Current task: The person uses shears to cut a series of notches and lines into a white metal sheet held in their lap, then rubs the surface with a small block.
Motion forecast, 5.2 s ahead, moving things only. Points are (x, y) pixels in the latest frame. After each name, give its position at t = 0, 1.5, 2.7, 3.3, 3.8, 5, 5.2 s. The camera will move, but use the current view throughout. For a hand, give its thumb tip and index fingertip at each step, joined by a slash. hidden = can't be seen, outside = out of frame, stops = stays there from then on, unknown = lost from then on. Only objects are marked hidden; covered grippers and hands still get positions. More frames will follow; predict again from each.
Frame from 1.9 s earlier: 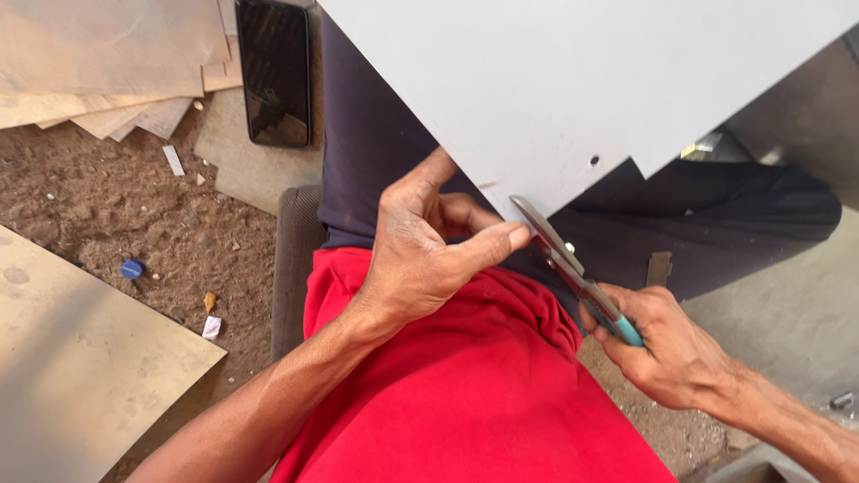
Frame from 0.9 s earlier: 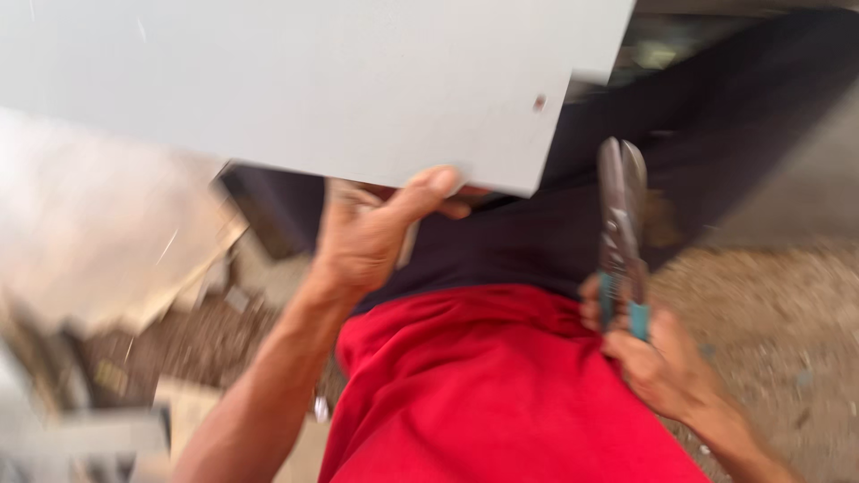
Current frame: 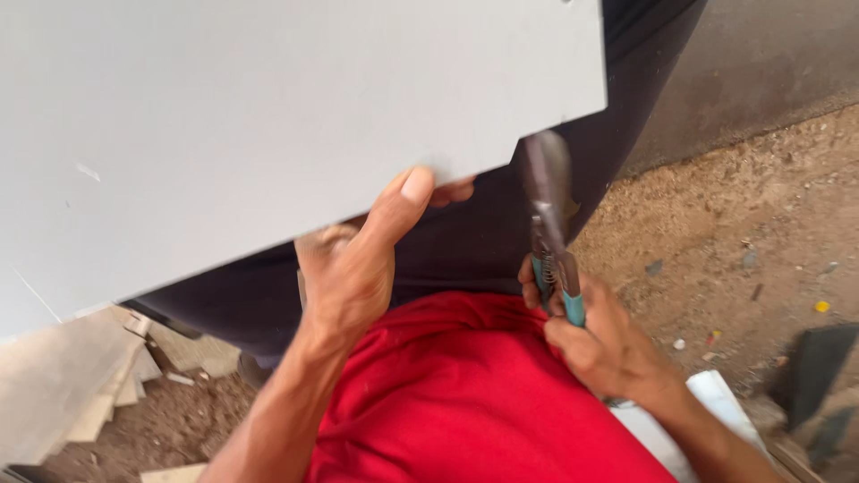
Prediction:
teal-handled metal shears: (552, 235) (583, 169) (529, 187) (580, 231) (562, 227) stops
large white metal sheet: (268, 121) (259, 77) (241, 75) (198, 85) (192, 68) (228, 109) (228, 109)
narrow metal offcut strip: (302, 288) (330, 298) (330, 298) (330, 298) (330, 298) (339, 323) (381, 280)
left hand: (421, 189)/(433, 173) (470, 126)/(482, 110) (503, 124)/(493, 99) (575, 113)/(541, 118) (570, 129)/(563, 108) (379, 334)/(354, 284) (377, 294)/(357, 265)
right hand: (549, 331)/(533, 297) (611, 237)/(599, 232) (493, 290)/(504, 283) (567, 312)/(554, 300) (562, 309)/(544, 299) (568, 297)/(544, 287) (566, 294)/(542, 285)

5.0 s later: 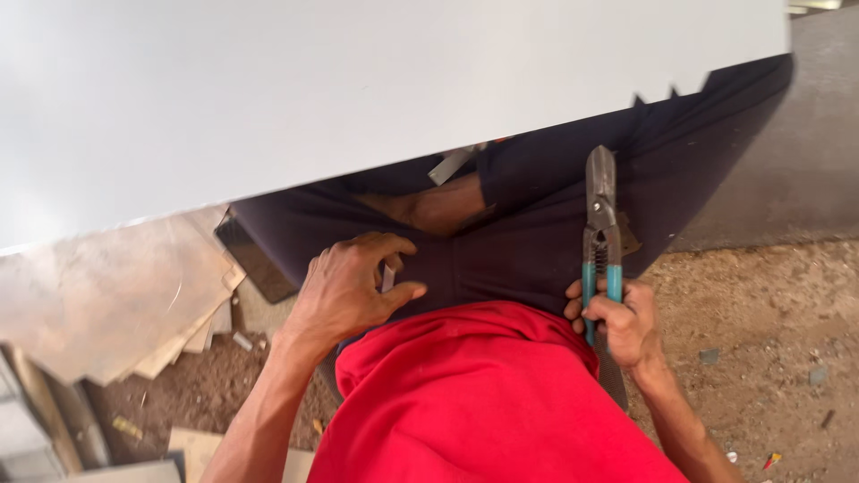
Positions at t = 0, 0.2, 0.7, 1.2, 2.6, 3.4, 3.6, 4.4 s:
teal-handled metal shears: (601, 235) (601, 237) (597, 234) (596, 231) (549, 195) (515, 149) (520, 150) (600, 174)
large white metal sheet: (349, 81) (349, 81) (349, 81) (357, 79) (237, 74) (262, 0) (259, 8) (259, 122)
narrow metal offcut strip: (388, 278) (430, 248) hidden hidden hidden hidden hidden hidden
left hand: (420, 290)/(408, 245) (426, 254)/(414, 227) (478, 214)/(478, 182) (439, 150)/(424, 135) (346, 144)/(362, 139) (468, 74)/(476, 61) (474, 66)/(482, 53) (512, 186)/(479, 106)
right hand: (598, 306)/(576, 295) (596, 302)/(574, 292) (592, 304)/(569, 294) (593, 302)/(570, 292) (611, 256)/(600, 243) (466, 251)/(463, 232) (468, 241)/(476, 236) (569, 268)/(556, 248)

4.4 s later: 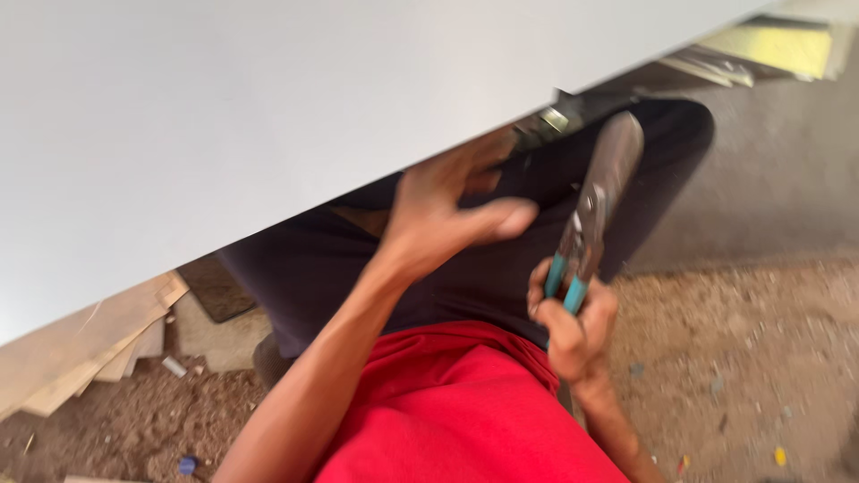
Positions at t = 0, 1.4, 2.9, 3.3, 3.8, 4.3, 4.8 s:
teal-handled metal shears: (588, 221) (408, 256) (549, 191) (543, 304) stops
large white metal sheet: (295, 101) (218, 215) (268, 147) (276, 136) (288, 130) (409, 93) (433, 57)
small brown notched block: (593, 260) (593, 260) (593, 260) (593, 260) (593, 260) (593, 248) (632, 117)
left hand: (516, 216)/(496, 136) (310, 237)/(318, 229) (483, 92)/(484, 105) (463, 135)/(464, 111) (163, 228)/(231, 194) (381, 215)/(372, 220) (515, 167)/(516, 193)
right hand: (549, 304)/(538, 284) (518, 303)/(496, 282) (593, 258)/(598, 249) (573, 379)/(594, 345) (615, 195)/(625, 177) (570, 242)/(591, 230) (642, 113)/(649, 106)

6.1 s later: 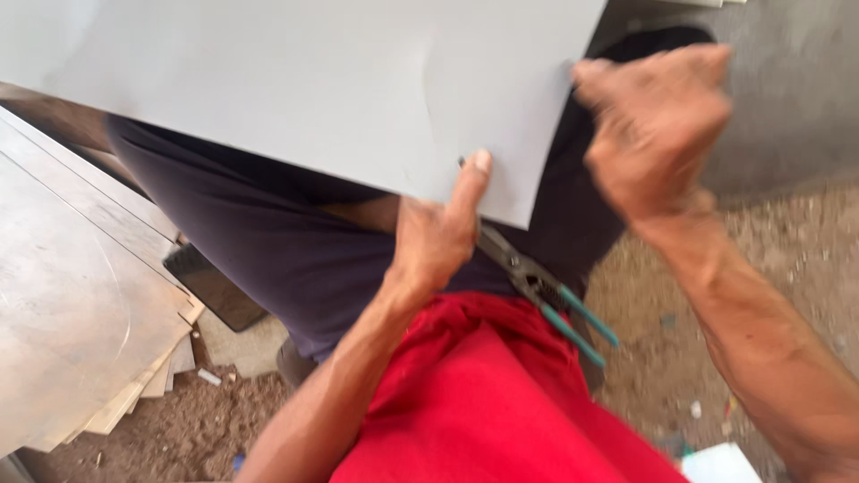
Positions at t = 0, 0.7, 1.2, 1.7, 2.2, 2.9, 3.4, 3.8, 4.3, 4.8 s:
teal-handled metal shears: (540, 290) (532, 296) (618, 268) (605, 247) (571, 295) (517, 258) (471, 254) (472, 252) (466, 249) (477, 234)
large white metal sheet: (349, 81) (420, 95) (481, 93) (490, 103) (445, 112) (345, 123) (342, 132) (338, 141) (338, 137) (368, 114)
left hand: (481, 164)/(486, 190) (547, 186)/(544, 189) (605, 169)/(601, 170) (601, 173)/(596, 171) (548, 175)/(547, 169) (261, 207)/(265, 201) (355, 257)/(359, 254) (346, 256)/(347, 258) (356, 260)/(356, 265) (409, 244)/(410, 244)
right hand: (583, 120)/(575, 111) (566, 342)/(568, 318) (610, 344)/(577, 315) (593, 315)/(579, 308) (578, 331)/(573, 319) (556, 298)/(544, 301) (536, 314)/(487, 274) (523, 302)/(508, 286) (513, 295)/(519, 289) (530, 282)/(520, 275)

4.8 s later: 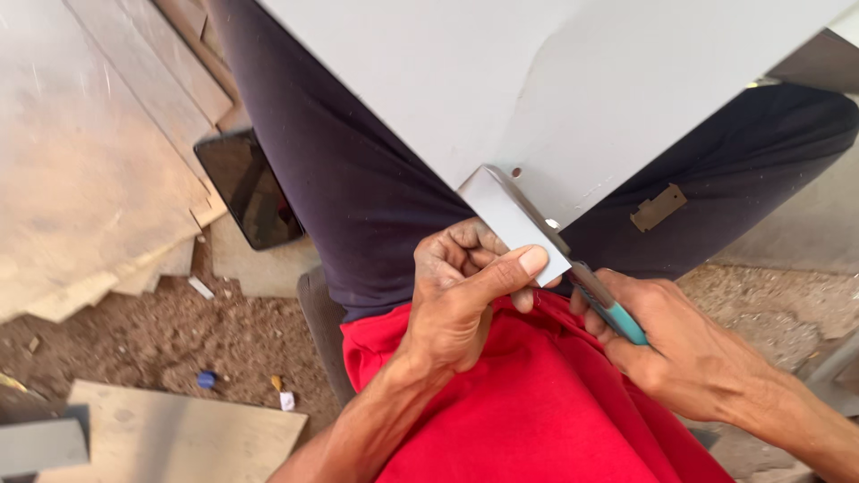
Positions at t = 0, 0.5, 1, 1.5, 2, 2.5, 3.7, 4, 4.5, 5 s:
teal-handled metal shears: (570, 262) (574, 256) (602, 236) (536, 161) (537, 146) (623, 244) (622, 283) (609, 254) (548, 231) (532, 210)
large white metal sheet: (550, 81) (598, 59) (572, 4) (455, 2) (439, 22) outside (615, 79) (512, 58) (502, 67) (491, 15)
rectangular white metal offcut: (510, 225) (442, 182) hidden hidden hidden hidden hidden hidden hidden hidden
left hand: (529, 257)/(524, 255) (461, 193)/(440, 174) (542, 187)/(546, 173) (333, 186)/(325, 127) (302, 161)/(316, 145) (638, 173)/(625, 146) (721, 235)/(710, 227) (580, 221)/(566, 204) (476, 184)/(474, 142) (259, 44)/(322, 47)
right hand: (608, 336)/(594, 322) (611, 320)/(607, 308) (608, 294)/(601, 287) (602, 253)/(553, 216) (596, 202)/(604, 192) (623, 327)/(592, 281) (611, 322)/(596, 313) (624, 324)/(611, 317) (579, 314)/(544, 272) (575, 289)/(551, 268)

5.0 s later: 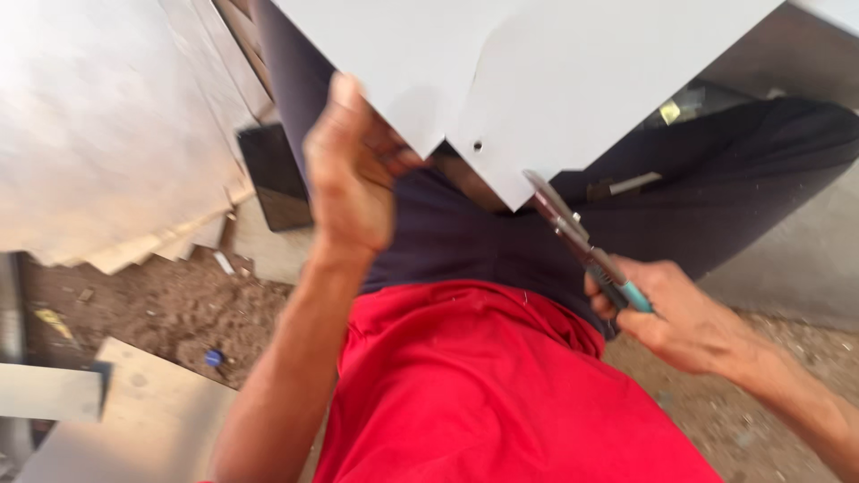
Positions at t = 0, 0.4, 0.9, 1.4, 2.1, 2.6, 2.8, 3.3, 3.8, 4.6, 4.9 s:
teal-handled metal shears: (580, 241) (554, 309) (576, 301) stops
large white metal sheet: (523, 67) outside (670, 20) outside hidden hidden hidden hidden hidden hidden hidden
left hand: (348, 94)/(391, 96) (501, 130)/(497, 139) (490, 136)/(499, 154) (689, 198)/(676, 237) (509, 81)/(528, 87) (445, 153)/(462, 157) (467, 162)/(480, 166) (531, 214)/(541, 215) (552, 27)/(547, 46) (634, 277)/(631, 252) (641, 272)/(643, 251)
right hand: (620, 316)/(596, 296) (642, 293)/(626, 272) outside/(829, 306) outside unknown

